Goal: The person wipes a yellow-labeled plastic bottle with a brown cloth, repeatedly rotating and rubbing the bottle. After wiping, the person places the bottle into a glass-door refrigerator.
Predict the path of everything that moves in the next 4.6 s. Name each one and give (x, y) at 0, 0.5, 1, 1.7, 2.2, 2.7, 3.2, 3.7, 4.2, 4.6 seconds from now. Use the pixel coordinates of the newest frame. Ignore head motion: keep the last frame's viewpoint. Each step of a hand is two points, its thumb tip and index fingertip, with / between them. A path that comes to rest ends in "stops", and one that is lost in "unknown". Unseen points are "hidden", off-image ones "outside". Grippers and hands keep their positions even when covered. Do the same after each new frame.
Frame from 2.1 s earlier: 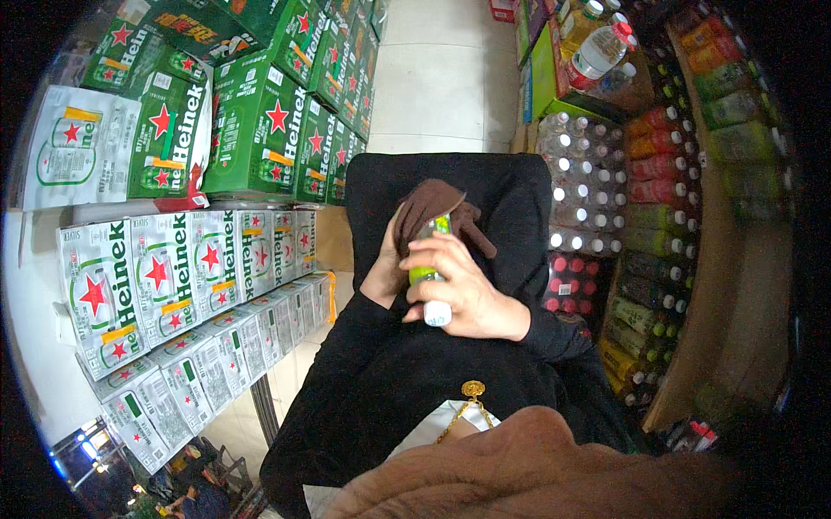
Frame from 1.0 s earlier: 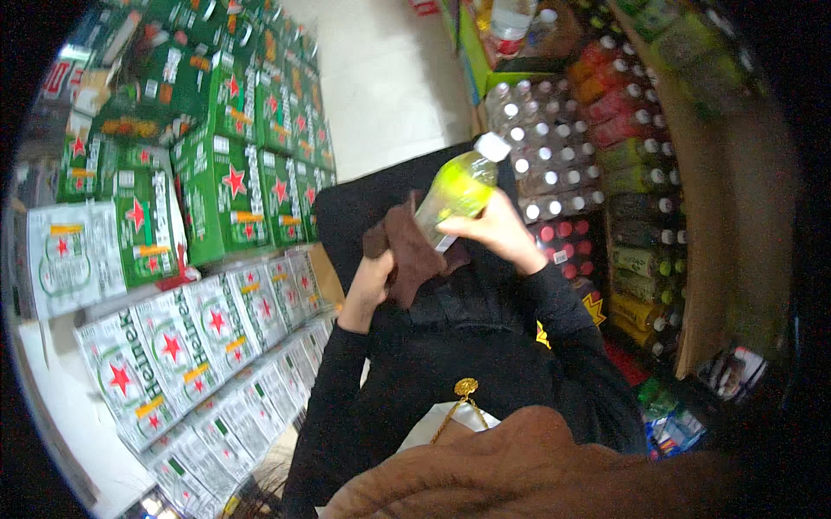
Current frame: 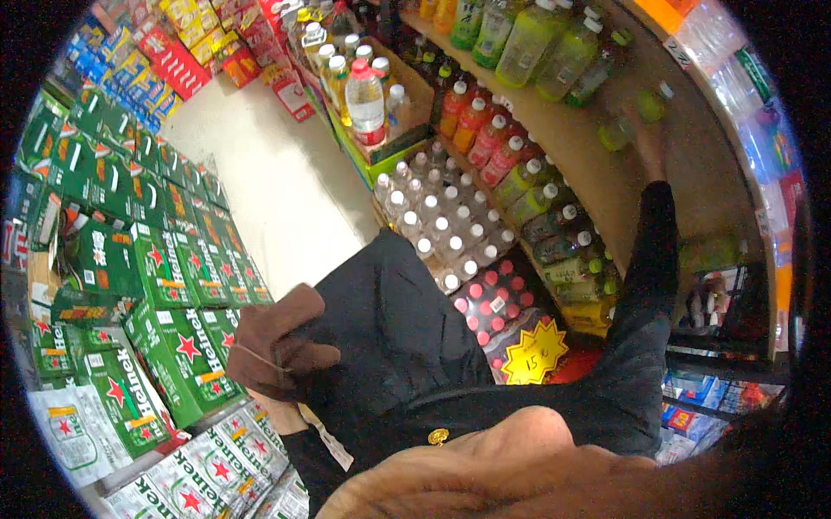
yellow-green labeled plastic bottle: (635, 115) (627, 86) stops
yellow-green labeled plastic bottle: (712, 250) (712, 250) (712, 250) (712, 250) (695, 238) (397, 289) (349, 372) (335, 371) (319, 349) (341, 381)
brown cloth: (279, 346) (303, 345) (287, 317) (286, 345) (316, 338) (320, 350) (306, 339) (292, 336) (340, 334) (294, 343)
left hand: (257, 340)/(259, 319) (306, 318)/(309, 298) (307, 318)/(313, 301) (283, 359)/(287, 347) (298, 367)/(302, 357) (304, 357)/(308, 347) (293, 341)/(307, 324) (262, 335)/(287, 311) (323, 336)/(329, 318) (279, 340)/(297, 324)
right hand: (631, 114)/(642, 109) (617, 99)/(640, 89) (606, 169)/(622, 152) (692, 262)/(707, 253) (676, 238)/(684, 229) (429, 319)/(418, 297) (368, 400)/(360, 372) (367, 395)/(357, 365) (349, 361)/(346, 355) (367, 399)/(362, 382)

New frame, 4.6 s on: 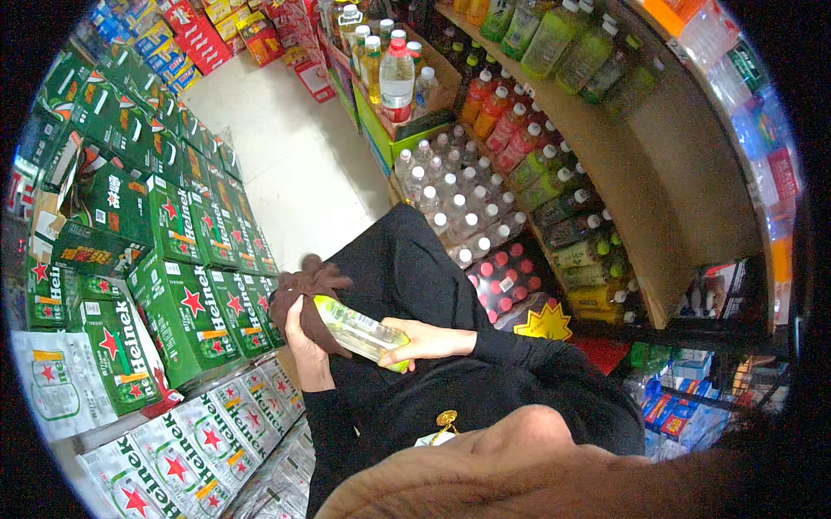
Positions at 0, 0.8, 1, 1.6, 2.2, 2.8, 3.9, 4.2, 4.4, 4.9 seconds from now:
yellow-green labeled plastic bottle: (360, 332) (350, 298) (356, 306) (359, 326) (342, 299) (357, 312) (356, 309) (350, 297) (344, 301) (359, 310)
brown cloth: (306, 301) (337, 312) (329, 310) (324, 300) (342, 305) (323, 309) (307, 316) (337, 316) (331, 308) (325, 305)
left hand: (292, 296)/(311, 282) (359, 302)/(350, 283) (333, 293)/(337, 275) (309, 284)/(331, 269) (343, 293)/(348, 284) (317, 284)/(324, 276) (301, 300)/(315, 287) (328, 298)/(345, 285) (331, 290)/(343, 277) (327, 294)/(337, 282)
right hand: (381, 358)/(374, 344) (380, 352)/(373, 312) (378, 354)/(373, 314) (385, 351)/(368, 343) (370, 317)/(363, 312) (381, 324)/(374, 312) (376, 317)/(367, 301) (375, 321)/(364, 304) (376, 321)/(362, 302) (384, 327)/(373, 319)

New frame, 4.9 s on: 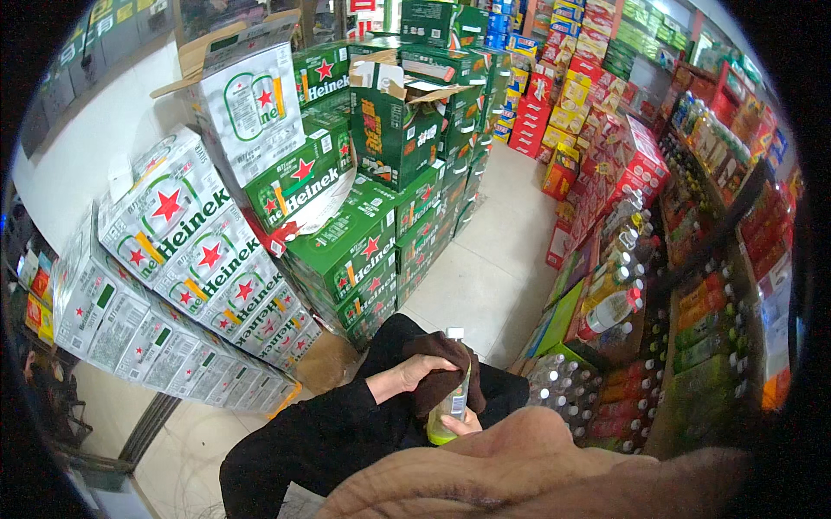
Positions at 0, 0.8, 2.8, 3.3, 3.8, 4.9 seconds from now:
yellow-green labeled plastic bottle: (451, 392) (453, 388) (438, 379) (435, 389) (430, 391) (441, 390)
brown cloth: (440, 365) (444, 368) (424, 385) (442, 365) (423, 371) (427, 367)
left hand: (452, 363)/(462, 365) (464, 364)/(472, 365) (438, 380)/(445, 383) (439, 360)/(455, 358) (427, 357)/(440, 360) (438, 354)/(452, 357)
right hand: (441, 417)/(438, 406) (448, 414)/(445, 402) (450, 416)/(435, 406) (427, 418)/(423, 400) (421, 420)/(423, 400) (439, 416)/(430, 403)

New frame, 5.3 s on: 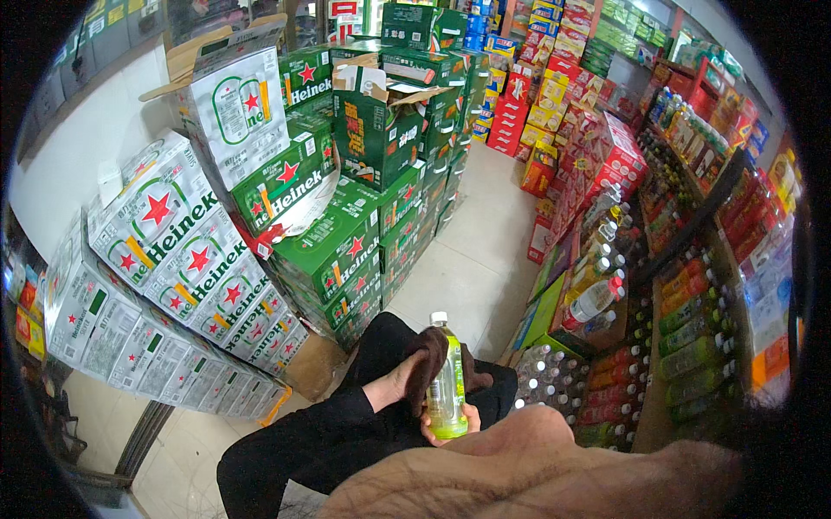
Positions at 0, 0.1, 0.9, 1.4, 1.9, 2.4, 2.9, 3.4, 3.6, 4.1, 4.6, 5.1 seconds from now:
yellow-green labeled plastic bottle: (445, 379) (445, 377) (438, 388) (447, 382) (440, 390) (446, 377) (439, 365) (424, 364) (469, 382) (479, 372) (431, 370) (435, 385)
brown cloth: (428, 363) (429, 368) (428, 368) (430, 370) (426, 363) (429, 377) (425, 372) (402, 377) (424, 394) (420, 385) (406, 353) (412, 371)
left hand: (433, 360)/(449, 363) (432, 364)/(446, 367) (439, 349)/(450, 351) (438, 364)/(454, 369) (432, 348)/(451, 354) (442, 373)/(455, 386) (443, 382)/(450, 374) (417, 381)/(426, 382) (425, 380)/(433, 382) (421, 367)/(431, 373) (420, 342)/(435, 349) (415, 344)/(431, 348)
right hand: (467, 406)/(429, 401) (461, 401)/(426, 397) (424, 418)/(425, 401) (462, 410)/(426, 413) (452, 420)/(418, 419) (453, 402)/(425, 403) (421, 407)/(432, 386) (459, 378)/(454, 377) (482, 370)/(466, 355) (497, 361)/(497, 344) (418, 392)/(423, 370) (436, 406)/(442, 385)

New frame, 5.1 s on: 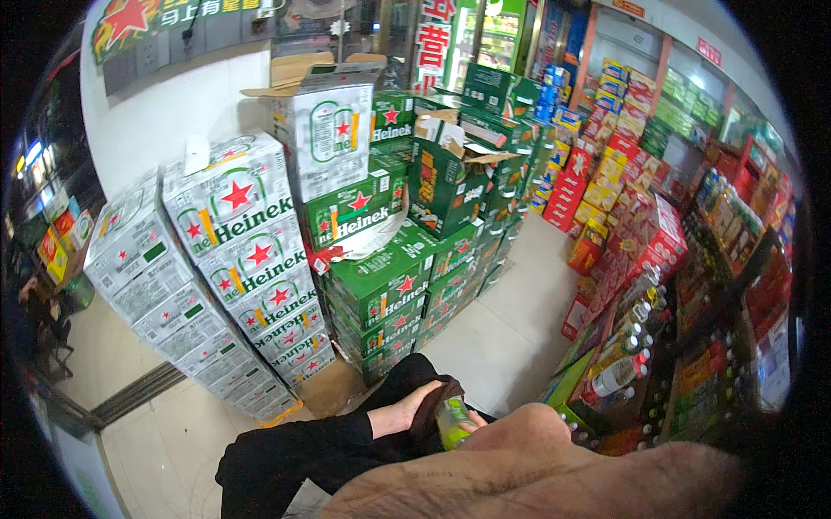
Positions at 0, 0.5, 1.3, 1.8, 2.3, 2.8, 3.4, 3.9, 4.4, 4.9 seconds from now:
yellow-green labeled plastic bottle: (454, 423) (463, 417) (460, 406) (471, 431) (452, 434) (450, 434) (496, 397) (475, 386) (479, 377) (478, 352)
brown cloth: (435, 407) (433, 406) (452, 403) (424, 408) (430, 433) (435, 423) (471, 407) (445, 401) (454, 400) (535, 396)
left hand: (444, 383)/(458, 391) (445, 382)/(460, 393) (442, 386)/(460, 396) (422, 403)/(432, 414) (431, 408)/(442, 419) (451, 427)/(455, 425) (460, 390)/(456, 404) (493, 359)/(503, 373) (489, 333)/(493, 346) (491, 337)/(493, 343)
right hand: (449, 442)/(460, 424) (532, 430)/(516, 416) (420, 432)/(448, 408) (468, 429)/(479, 412) (466, 407)/(471, 399) (447, 439)/(465, 420) (486, 418)/(481, 412) (524, 420)/(523, 412) (511, 428)/(512, 418) (480, 394)/(514, 359)

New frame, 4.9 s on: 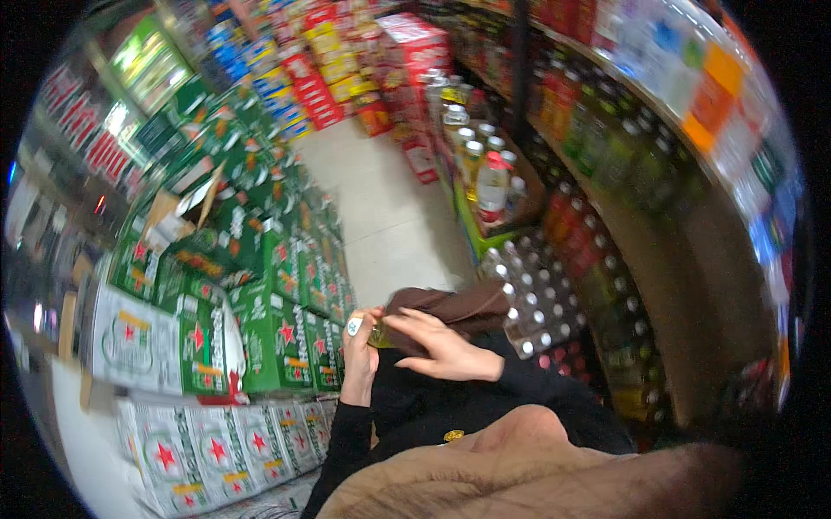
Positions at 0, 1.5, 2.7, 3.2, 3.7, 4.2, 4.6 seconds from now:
yellow-green labeled plastic bottle: (688, 200) (688, 200) (641, 208) (662, 233) (507, 121) (350, 56) (331, 56)
yellow-green labeled plastic bottle: (373, 331) (414, 338) (381, 217) (370, 175) (314, 125) (315, 76) (322, 74)
brown cloth: (444, 314) (678, 274) hidden hidden hidden hidden hidden
left hand: (365, 313)/(373, 311) (366, 318)/(377, 324) (380, 198)/(377, 205) (371, 160)/(369, 165) (307, 114)/(311, 119) (304, 62)/(317, 65) (312, 71)/(324, 71)
right hand: (408, 361)/(396, 314) (641, 269)/(661, 258) (646, 225)/(657, 216) (650, 252)/(655, 246) (535, 70)/(529, 91) (361, 43)/(353, 56) (336, 57)/(329, 68)

